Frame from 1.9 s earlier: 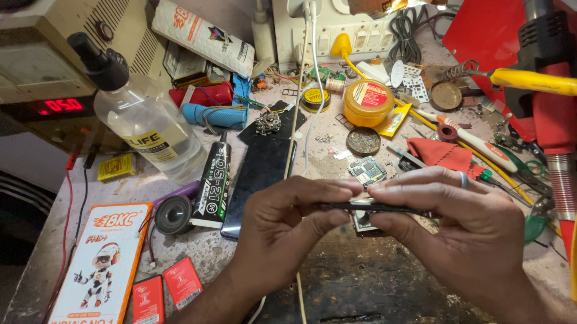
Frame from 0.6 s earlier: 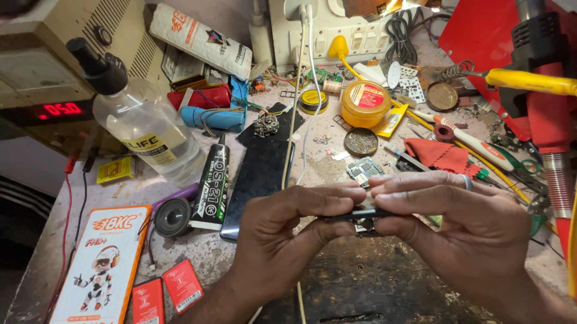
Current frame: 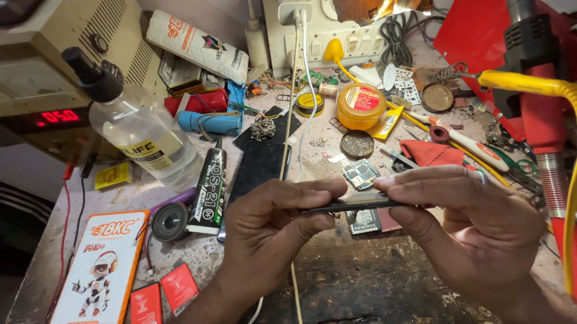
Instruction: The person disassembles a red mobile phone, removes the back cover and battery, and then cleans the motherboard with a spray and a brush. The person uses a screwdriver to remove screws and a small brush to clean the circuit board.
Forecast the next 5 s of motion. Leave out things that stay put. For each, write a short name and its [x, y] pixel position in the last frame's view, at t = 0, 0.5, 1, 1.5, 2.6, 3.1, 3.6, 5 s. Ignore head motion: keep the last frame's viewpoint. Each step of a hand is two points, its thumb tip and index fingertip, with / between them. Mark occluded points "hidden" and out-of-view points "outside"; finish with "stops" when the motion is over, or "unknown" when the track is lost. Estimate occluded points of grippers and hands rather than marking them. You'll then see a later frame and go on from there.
red mobile phone: [359, 203] [349, 194] [350, 192] [362, 202] [360, 213] [371, 215] [359, 222] [360, 218]
left hand: [326, 225]/[322, 201] [336, 206]/[340, 180] [331, 208]/[342, 187] [354, 216]/[353, 185] [359, 230]/[356, 206] [361, 227]/[355, 203] [364, 234]/[362, 214] [371, 236]/[362, 204]
right hand: [394, 214]/[399, 189] [382, 188]/[377, 172] [369, 210]/[375, 195] [375, 208]/[380, 192] [390, 217]/[389, 198] [386, 225]/[384, 201] [386, 230]/[384, 211] [381, 212]/[390, 201]

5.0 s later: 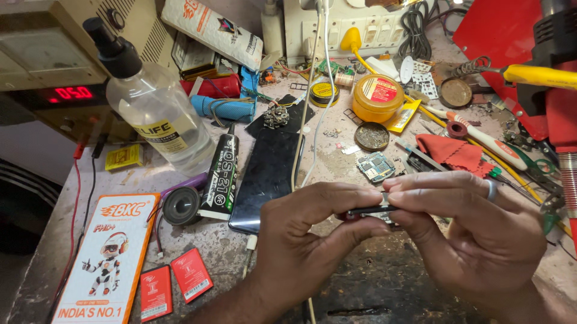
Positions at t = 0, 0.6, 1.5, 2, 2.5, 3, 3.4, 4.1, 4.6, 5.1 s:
red mobile phone: [371, 211] [366, 188] [371, 194] [380, 190] [382, 193] [383, 207] [379, 211] [373, 208] [358, 203] [362, 214]
left hand: [382, 229]/[375, 197] [344, 186]/[340, 173] [366, 209]/[344, 166] [352, 190]/[344, 146] [345, 199]/[337, 151] [366, 215]/[369, 201] [364, 216]/[365, 204] [350, 200]/[337, 158] [338, 184]/[313, 142] [349, 200]/[350, 173]
right hand: [393, 206]/[403, 195] [392, 194]/[393, 169] [407, 190]/[408, 172] [437, 162]/[424, 152] [433, 176]/[414, 165] [397, 218]/[398, 195] [392, 223]/[390, 200] [398, 217]/[391, 193] [398, 197]/[375, 184] [384, 192]/[372, 193]

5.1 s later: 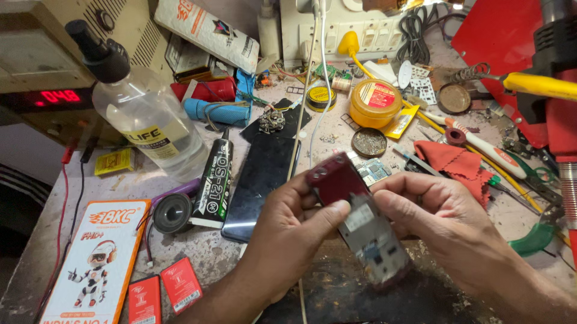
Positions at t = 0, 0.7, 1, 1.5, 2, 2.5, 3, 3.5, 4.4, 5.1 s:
red mobile phone: [359, 221] [379, 236] [383, 245] [388, 248] [369, 238] [367, 224] [375, 216] [373, 216] [374, 210] [369, 216]
left hand: [346, 206]/[347, 178] [345, 200]/[364, 181] [358, 210]/[361, 195] [364, 217]/[362, 211] [357, 207]/[354, 198] [352, 217]/[356, 210] [354, 226]/[352, 209] [356, 227]/[355, 217] [351, 217]/[347, 182] [342, 210]/[345, 177]
right hand: [381, 198]/[369, 199] [386, 193]/[367, 199] [386, 200]/[361, 204] [385, 208]/[362, 213] [373, 221]/[356, 208] [375, 229]/[370, 210] [382, 230]/[382, 206] [383, 235]/[385, 213] [391, 206]/[389, 191] [392, 212]/[379, 192]

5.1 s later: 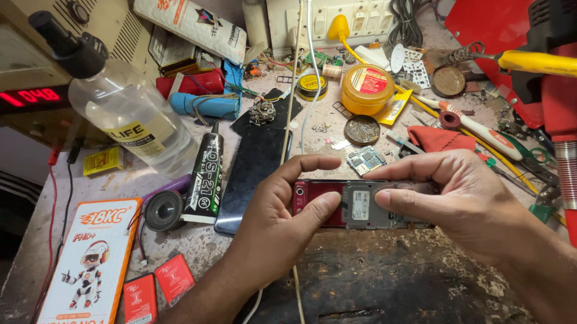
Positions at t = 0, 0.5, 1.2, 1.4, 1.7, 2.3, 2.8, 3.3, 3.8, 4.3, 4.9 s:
red mobile phone: [365, 204] [366, 202] [373, 231] [373, 234] [374, 240] [380, 253] [380, 268] [376, 258] [376, 262] [372, 267] [370, 269]
green precision screwdriver: hidden hidden hidden hidden hidden [402, 175] [402, 175] [422, 195] [402, 201] [418, 175] [438, 160]
Samsung phone battery: [364, 202] [364, 202] [364, 202] [364, 202] [364, 202] [364, 202] [364, 202] [364, 202] [378, 218] [379, 187] [394, 161]
dark red phone back cover: hidden hidden hidden hidden hidden hidden [394, 195] [394, 195] [409, 210] [424, 188] [431, 168]
left hand: [338, 200]/[340, 166] [326, 191]/[334, 158] [336, 192]/[346, 182] [336, 195]/[347, 185] [331, 186]/[343, 188] [340, 193]/[346, 207] [345, 241]/[351, 230] [350, 292]/[343, 235] [344, 289]/[339, 235] [337, 294]/[333, 242] [330, 296]/[339, 239]
right hand: [389, 200]/[375, 180] [386, 195]/[377, 182] [369, 199]/[368, 195] [375, 205]/[372, 207] [362, 205]/[362, 209] [359, 220]/[354, 220] [366, 245]/[358, 238] [412, 197]/[412, 181] [406, 228]/[374, 198] [404, 203]/[397, 177] [419, 177]/[425, 159]

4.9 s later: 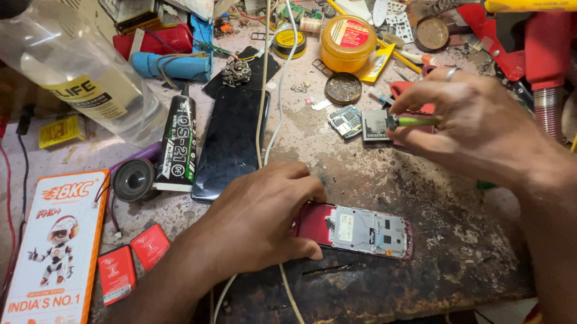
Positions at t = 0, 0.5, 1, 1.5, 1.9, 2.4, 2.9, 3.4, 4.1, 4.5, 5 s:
green precision screwdriver: [420, 121] [458, 117] [435, 137] [446, 148] [423, 199] [419, 199] [445, 134] [421, 141] stops
left hand: [316, 258]/[323, 203] [325, 261]/[321, 202] [329, 258]/[357, 217] [325, 262]/[346, 219] [327, 256]/[350, 221] [325, 255]/[335, 234] [327, 257]/[337, 235] [328, 260]/[337, 236] [329, 263]/[336, 238] stops
right hand: [401, 140]/[407, 121] [460, 119]/[459, 100] [413, 159]/[471, 92] [445, 159]/[430, 122] [414, 251]/[395, 200] [407, 259]/[391, 202] [441, 149]/[444, 132] [418, 149]/[457, 106] stops

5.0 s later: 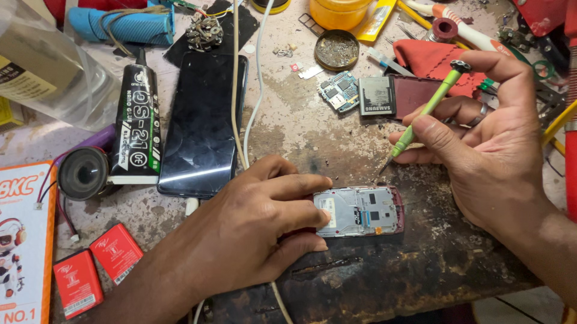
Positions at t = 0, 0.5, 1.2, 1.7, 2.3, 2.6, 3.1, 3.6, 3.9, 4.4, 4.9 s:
red mobile phone: [344, 212] [357, 211] stops
green precision screwdriver: [423, 115] [426, 115] [425, 120] [421, 121] [416, 122] [420, 119] [406, 125] [400, 127] [398, 128] [399, 131] [402, 158]
left hand: [322, 248]/[325, 224] [325, 249]/[343, 221] stops
right hand: [420, 121]/[463, 68] [422, 120]/[464, 66] [423, 122]/[467, 66] [420, 125]/[463, 72] [414, 127]/[456, 70] [422, 125]/[466, 66] [410, 131]/[447, 67] [403, 134]/[437, 72] [401, 137]/[432, 75] [402, 145]/[439, 85] [403, 173]/[457, 124]

